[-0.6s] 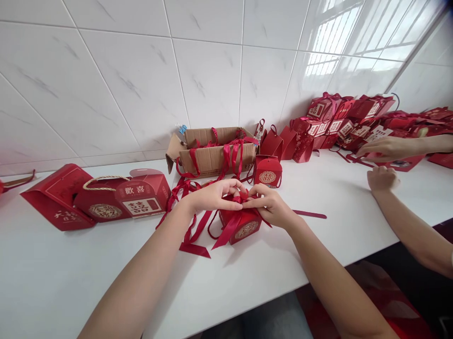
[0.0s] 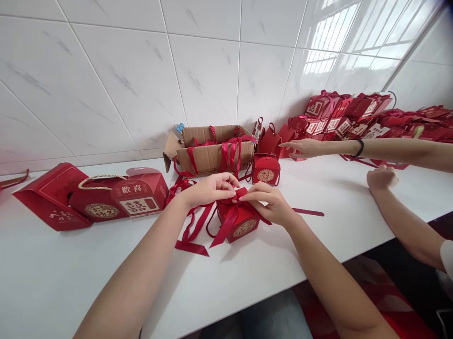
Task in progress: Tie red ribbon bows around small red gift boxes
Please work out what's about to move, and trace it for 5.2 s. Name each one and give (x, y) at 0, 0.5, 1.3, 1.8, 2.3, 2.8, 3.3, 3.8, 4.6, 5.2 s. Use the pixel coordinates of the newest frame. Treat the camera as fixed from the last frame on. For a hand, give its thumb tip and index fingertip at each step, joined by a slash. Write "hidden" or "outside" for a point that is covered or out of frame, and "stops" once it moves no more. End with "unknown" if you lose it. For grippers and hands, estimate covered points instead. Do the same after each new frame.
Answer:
red satin ribbon bow: (238, 199) (240, 200) (246, 198) (247, 197) (241, 199) (240, 198) (246, 196) (247, 196) (245, 199) (227, 196)
left hand: (240, 194)/(240, 189) (240, 200)/(241, 197) (250, 200)/(245, 200) (246, 204)/(241, 204) (242, 193)/(239, 195) (238, 193)/(233, 191) (249, 202)/(243, 198) (249, 197)/(243, 199) (246, 200)/(243, 200) (220, 206)/(208, 207)
right hand: (251, 199)/(241, 203) (249, 200)/(242, 201) (253, 199)/(248, 199) (257, 201)/(247, 199) (257, 204)/(244, 204) (260, 200)/(245, 198) (256, 191)/(248, 184) (263, 218)/(261, 204) (250, 232)/(246, 233) (230, 193)/(235, 197)

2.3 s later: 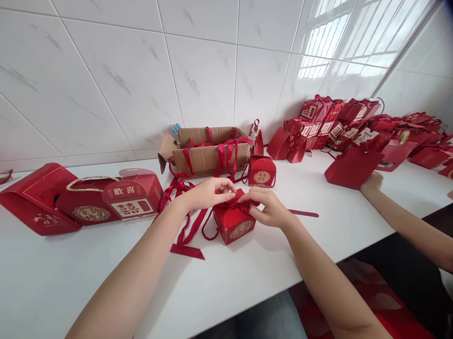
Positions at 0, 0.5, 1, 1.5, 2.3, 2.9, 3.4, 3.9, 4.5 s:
red satin ribbon bow: (237, 201) (236, 199) (242, 197) (243, 197) (242, 201) (224, 198) (227, 200) (227, 200) (233, 195)
left hand: (238, 195)/(235, 197) (234, 195)/(230, 193) (245, 203)/(239, 199) (245, 198)/(239, 201) (243, 201)/(240, 202) (217, 208)/(204, 209) (222, 236)/(213, 242) (216, 239)/(209, 246) (230, 196)/(232, 189)
right hand: (253, 206)/(240, 205) (256, 202)/(241, 200) (252, 193)/(245, 185) (260, 219)/(258, 205) (246, 234)/(243, 235) (227, 195)/(231, 198) (229, 192)/(232, 198) (229, 193)/(231, 198) (238, 180)/(235, 190)

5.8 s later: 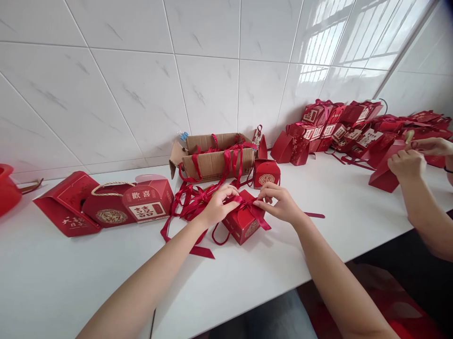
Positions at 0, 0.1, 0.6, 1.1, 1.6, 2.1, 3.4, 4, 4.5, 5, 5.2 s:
left hand: (240, 200)/(239, 203) (240, 201)/(238, 205) (243, 198)/(233, 209) (241, 197)/(231, 205) (238, 195)/(227, 203) (240, 194)/(230, 201) (242, 196)/(237, 196) (243, 197)/(237, 198) (241, 195)/(241, 192) (237, 198)/(235, 202) (237, 194)/(233, 204)
right hand: (256, 203)/(260, 205) (255, 201)/(263, 205) (248, 197)/(267, 205) (244, 201)/(267, 208) (244, 204)/(264, 211) (250, 195)/(267, 206) (249, 200)/(263, 210) (248, 213)/(262, 219) (260, 195)/(256, 182) (256, 196)/(255, 190) (258, 196)/(255, 190)

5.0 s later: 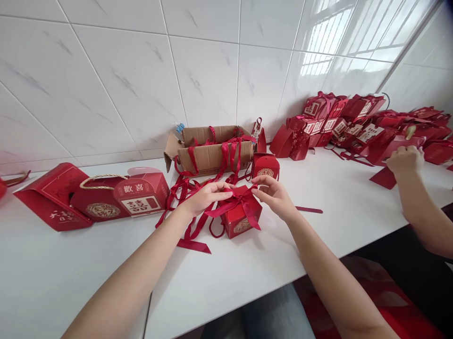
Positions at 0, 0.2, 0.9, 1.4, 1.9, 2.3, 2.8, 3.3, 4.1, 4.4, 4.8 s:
small red gift box with gold emblem: (241, 216) (241, 215) (242, 217) (243, 217) (243, 217) (245, 219) (249, 224) (243, 226) (242, 224) (239, 222) (238, 222)
red satin ribbon bow: (241, 197) (242, 196) (248, 197) (248, 200) (246, 201) (248, 203) (247, 200) (241, 205) stops
left hand: (234, 193)/(232, 197) (234, 189)/(230, 198) (245, 198)/(242, 201) (244, 200)/(241, 202) (243, 200)/(240, 203) (236, 189)/(230, 188) (246, 199)/(244, 198) (242, 192)/(232, 201) (239, 189)/(229, 199) (236, 188)/(230, 196) (241, 193)/(225, 201)
right hand: (254, 191)/(252, 184) (256, 190)/(253, 185) (258, 192)/(256, 184) (260, 195)/(266, 196) (261, 196)/(265, 196) (265, 200)/(258, 188) (252, 202)/(253, 199) (245, 205)/(246, 207) (247, 202)/(246, 201) (255, 197)/(253, 192) (253, 199)/(250, 190)

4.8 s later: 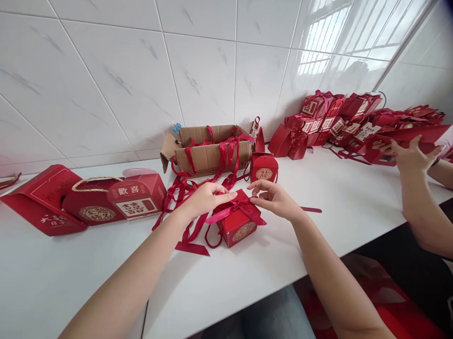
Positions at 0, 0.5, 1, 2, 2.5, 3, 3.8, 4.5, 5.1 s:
small red gift box with gold emblem: (237, 224) (238, 224) (238, 224) (239, 224) (238, 223) (235, 221) (305, 169) (297, 158) (297, 158)
red satin ribbon bow: (237, 205) (237, 204) (244, 203) (245, 203) (245, 202) (233, 201) (319, 167) (299, 148) (299, 148)
left hand: (239, 195)/(223, 203) (236, 190)/(230, 191) (241, 201)/(238, 205) (237, 206)/(233, 208) (236, 206)/(232, 208) (222, 190)/(227, 194) (221, 194)/(223, 195) (221, 197)/(222, 194) (249, 228)/(259, 221)
right hand: (252, 200)/(249, 191) (255, 196)/(249, 191) (251, 195)/(245, 184) (258, 197)/(258, 202) (257, 197)/(258, 201) (250, 232)/(238, 182) (291, 173)/(328, 173) (301, 172)/(311, 167) (258, 183)/(269, 165)

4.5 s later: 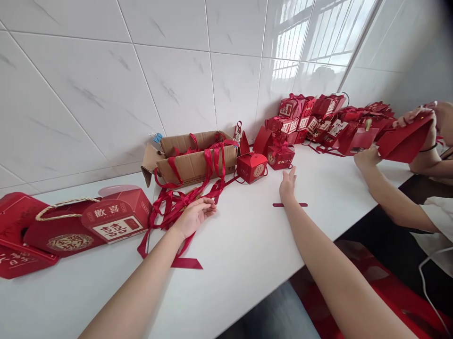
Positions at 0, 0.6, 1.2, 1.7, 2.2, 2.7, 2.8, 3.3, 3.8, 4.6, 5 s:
short red cord with gold tips: hidden hidden (183, 206) (183, 213) (189, 201) (227, 206) (233, 214) (233, 218) (227, 213) (225, 216) (229, 215)
left hand: (210, 205)/(211, 202) (241, 233)/(250, 224) (245, 237)/(249, 228) (242, 236)/(247, 220) (243, 236)/(247, 233) (220, 210)/(217, 219) (217, 205)/(217, 210) (223, 208)/(225, 208) (223, 205)/(224, 206) (222, 199)/(221, 207) (224, 202)/(224, 205)
right hand: (285, 171)/(293, 166) (246, 187)/(254, 168) (193, 197)/(184, 198) (188, 212)/(181, 208) (192, 200)/(191, 199) (231, 194)/(233, 192) (230, 196)/(232, 195) (225, 203)/(227, 202) (222, 202)/(225, 204) (222, 207)/(219, 204) (226, 202)/(222, 203)

